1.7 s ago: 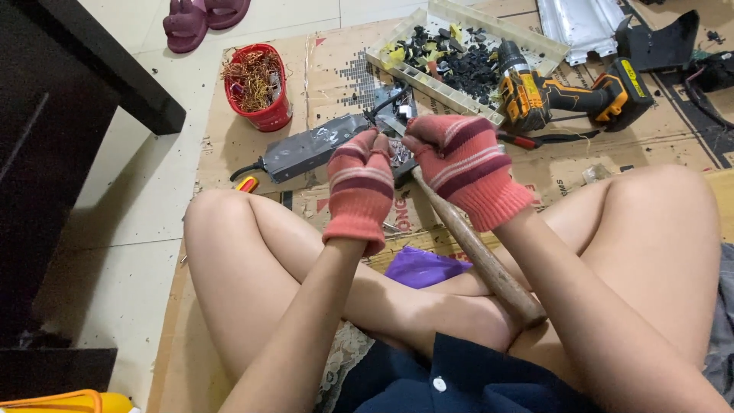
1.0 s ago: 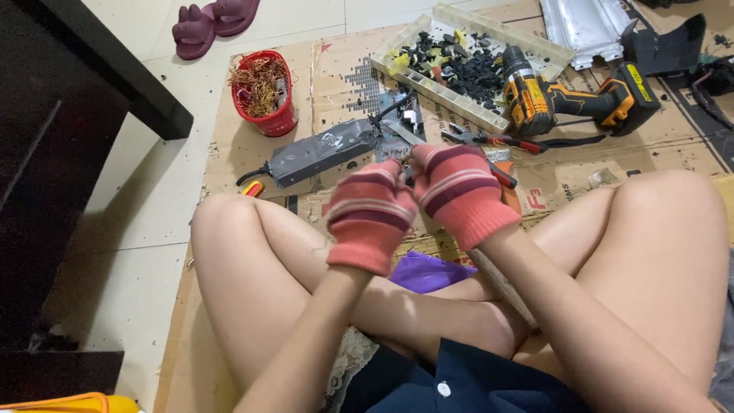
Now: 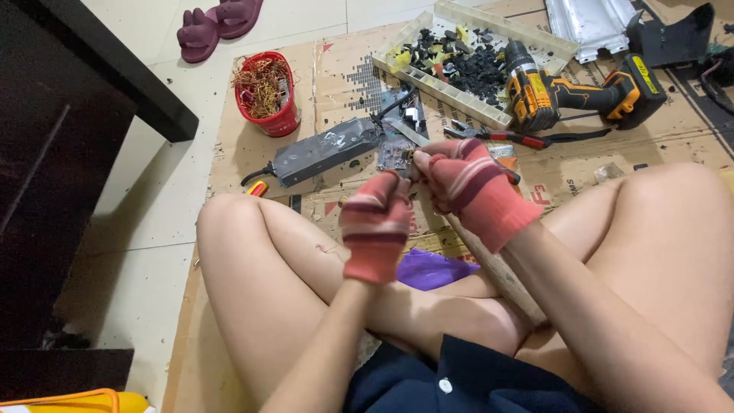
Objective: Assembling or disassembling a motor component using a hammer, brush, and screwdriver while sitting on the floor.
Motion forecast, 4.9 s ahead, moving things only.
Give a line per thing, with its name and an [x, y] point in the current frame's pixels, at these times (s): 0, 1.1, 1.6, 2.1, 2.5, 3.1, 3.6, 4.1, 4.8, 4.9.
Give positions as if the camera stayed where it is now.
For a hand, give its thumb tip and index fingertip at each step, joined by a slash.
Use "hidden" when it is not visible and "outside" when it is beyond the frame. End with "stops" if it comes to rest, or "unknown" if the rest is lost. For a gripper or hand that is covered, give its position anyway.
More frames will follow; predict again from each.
small bundle of copper wire: [412, 164] [444, 163] [454, 132] [458, 132] [461, 142] [440, 165] [430, 161] [444, 163] [433, 156] [433, 182]
left hand: [415, 188]/[419, 189] [411, 122]/[411, 129] [373, 141]/[376, 145] [383, 104]/[380, 107] [406, 122]/[427, 46] [411, 161]/[434, 152] [424, 150]/[425, 140] [437, 162]/[435, 157] [419, 156]/[412, 151] [410, 147]/[407, 143]
right hand: [419, 153]/[409, 163] [456, 182]/[441, 177] [468, 136]/[454, 140] [462, 138]/[455, 141] [470, 158]/[467, 146] [448, 184]/[450, 171] [445, 182]/[437, 169] [450, 166]/[439, 166] [455, 164]/[447, 163] [451, 190]/[434, 183]

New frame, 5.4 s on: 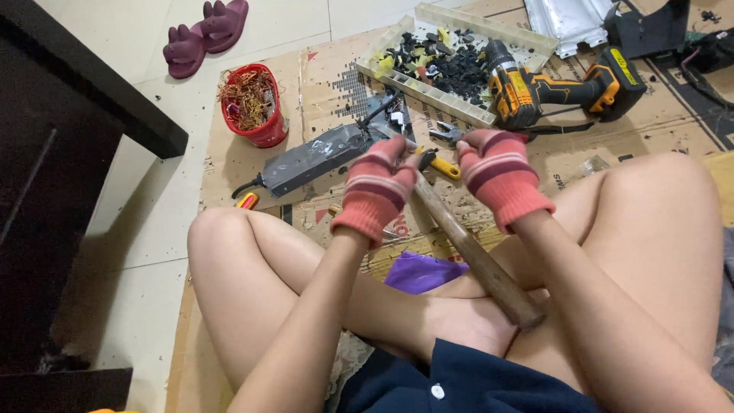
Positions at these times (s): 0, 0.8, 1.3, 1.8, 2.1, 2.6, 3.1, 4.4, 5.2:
small bundle of copper wire: [454, 140] [448, 162] [444, 164] [433, 168] [431, 164] [431, 164] [456, 152] [421, 92] [462, 125]
left hand: [420, 161]/[417, 148] [396, 142]/[395, 131] [428, 187]/[424, 181] [417, 180]/[413, 169] [404, 154]/[399, 142] [426, 171]/[431, 170] [415, 143]/[425, 130] [438, 179]/[455, 166] [441, 182]/[452, 198]
right hand: [457, 147]/[451, 146] [457, 165]/[448, 167] [454, 168]/[445, 169] [442, 174]/[433, 174] [434, 171]/[434, 169] [439, 171]/[430, 169] [465, 164]/[463, 156] [426, 90]/[425, 103] [482, 105]/[467, 91]

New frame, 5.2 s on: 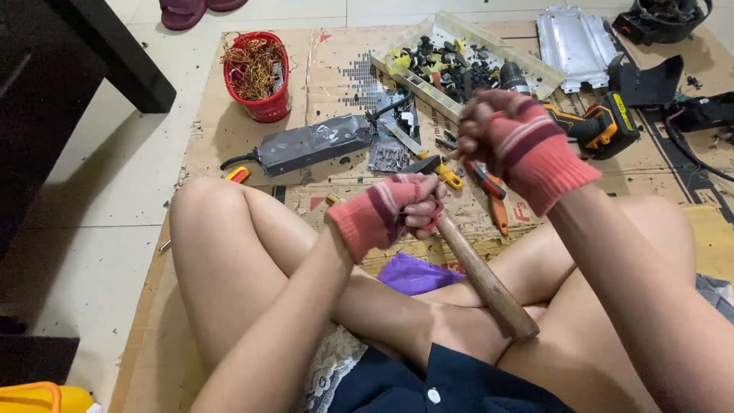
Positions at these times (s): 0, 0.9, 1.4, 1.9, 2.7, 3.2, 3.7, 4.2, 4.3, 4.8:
small bundle of copper wire: [464, 126] [480, 128] [459, 135] [444, 125] [430, 145] [432, 133] [490, 119] [500, 128] [497, 128] [477, 150]
left hand: [438, 177]/[445, 194] [428, 174]/[439, 170] [441, 109]/[453, 98] [439, 111]/[463, 113] [419, 128]/[423, 127] [435, 168]/[437, 137] [474, 203]/[486, 213] [418, 148]/[426, 153] [416, 153]/[416, 158] [407, 153]/[406, 156]
right hand: [486, 110]/[473, 95] [481, 153]/[484, 140] [471, 151]/[451, 146] [443, 152]/[435, 135] [436, 169]/[432, 172] [471, 118]/[449, 146] [515, 106]/[492, 117] [488, 112]/[478, 119] [478, 133]/[479, 123] [468, 155]/[475, 148]

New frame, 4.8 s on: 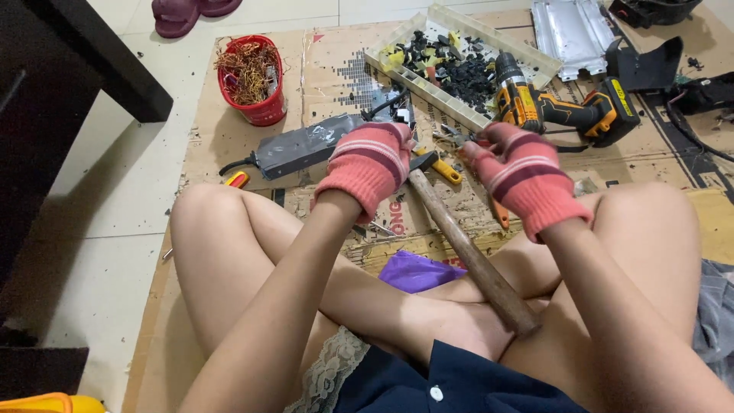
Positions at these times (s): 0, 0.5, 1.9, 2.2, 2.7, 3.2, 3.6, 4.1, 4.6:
small bundle of copper wire: [477, 140] [468, 134] [464, 147] [464, 163] [484, 142] [472, 154] [454, 175] [473, 152] [481, 145]
left hand: [406, 144]/[405, 148] [424, 157]/[423, 158] [424, 153]/[439, 150] [460, 132]/[476, 120] [432, 153]/[436, 154] [431, 191]/[454, 175] [441, 156]/[454, 147] [457, 179]/[457, 176] [457, 156]/[463, 153]
right hand: [467, 145]/[475, 138] [478, 129]/[459, 134] [482, 167]/[472, 163] [482, 173]/[470, 166] [496, 142]/[488, 146] [474, 150]/[479, 152] [468, 178]/[465, 177] [484, 156]/[486, 159] [487, 152]/[491, 158]

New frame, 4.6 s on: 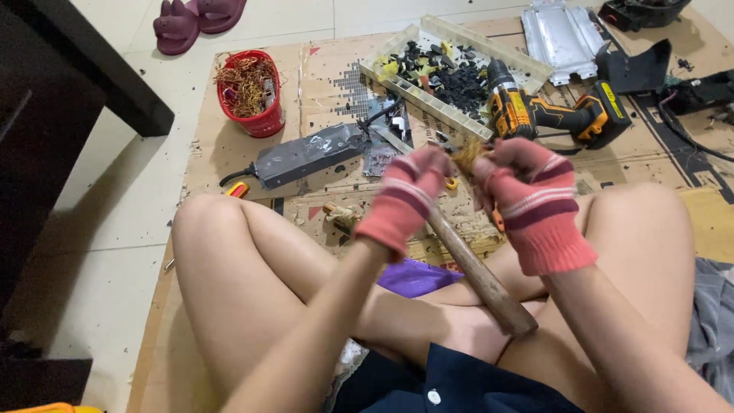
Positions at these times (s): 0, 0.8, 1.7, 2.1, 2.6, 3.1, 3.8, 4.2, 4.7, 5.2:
small bundle of copper wire: [469, 155] [443, 156] [425, 166] [417, 183] [382, 211] [425, 211] [457, 219] [449, 226] [469, 214] [414, 172]
left hand: [447, 166]/[452, 162] [425, 161]/[425, 163] [378, 90]/[421, 97] [391, 133]/[415, 148] [316, 166]/[349, 177] [391, 185]/[401, 170] [374, 199]/[394, 199] [372, 204]/[394, 204] [372, 206]/[393, 208] [388, 215]/[405, 217]
right hand: [475, 163]/[479, 167] [454, 167]/[459, 173] [442, 182]/[442, 175] [418, 206]/[407, 202] [400, 213]/[390, 187] [385, 192]/[394, 180] [420, 217]/[426, 216] [447, 209]/[444, 212] [465, 200]/[461, 206] [411, 168]/[425, 167]

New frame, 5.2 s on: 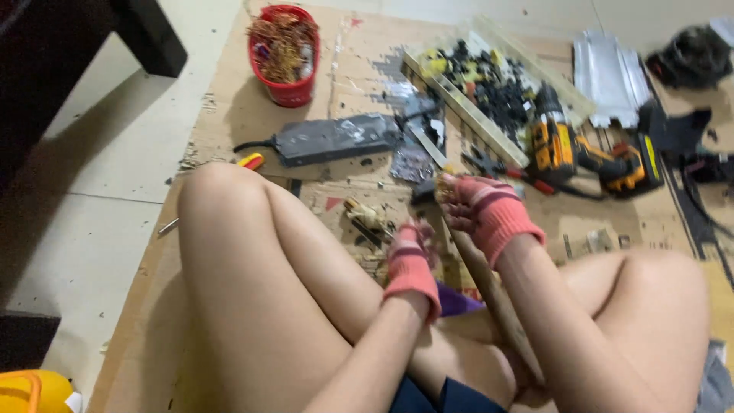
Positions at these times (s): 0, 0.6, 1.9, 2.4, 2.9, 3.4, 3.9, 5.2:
wooden-handled hammer: [478, 272] [478, 272] [408, 225] [395, 194] [395, 207] [443, 187] [495, 207] [604, 279]
small bundle of copper wire: [447, 187] [266, 58] hidden hidden hidden hidden hidden hidden
left hand: [412, 224]/[428, 229] [404, 234]/[415, 240] [418, 210]/[416, 217] [399, 183]/[397, 181] [405, 183]/[406, 185] [459, 170]/[455, 175] [525, 198]/[528, 196] [416, 238]/[414, 241]
right hand: [447, 182]/[457, 183] [306, 15]/[308, 37] [503, 264]/[514, 272] [484, 250]/[512, 240] [496, 212]/[498, 200] [545, 188]/[535, 192] [551, 151]/[518, 158] [489, 173]/[493, 173]

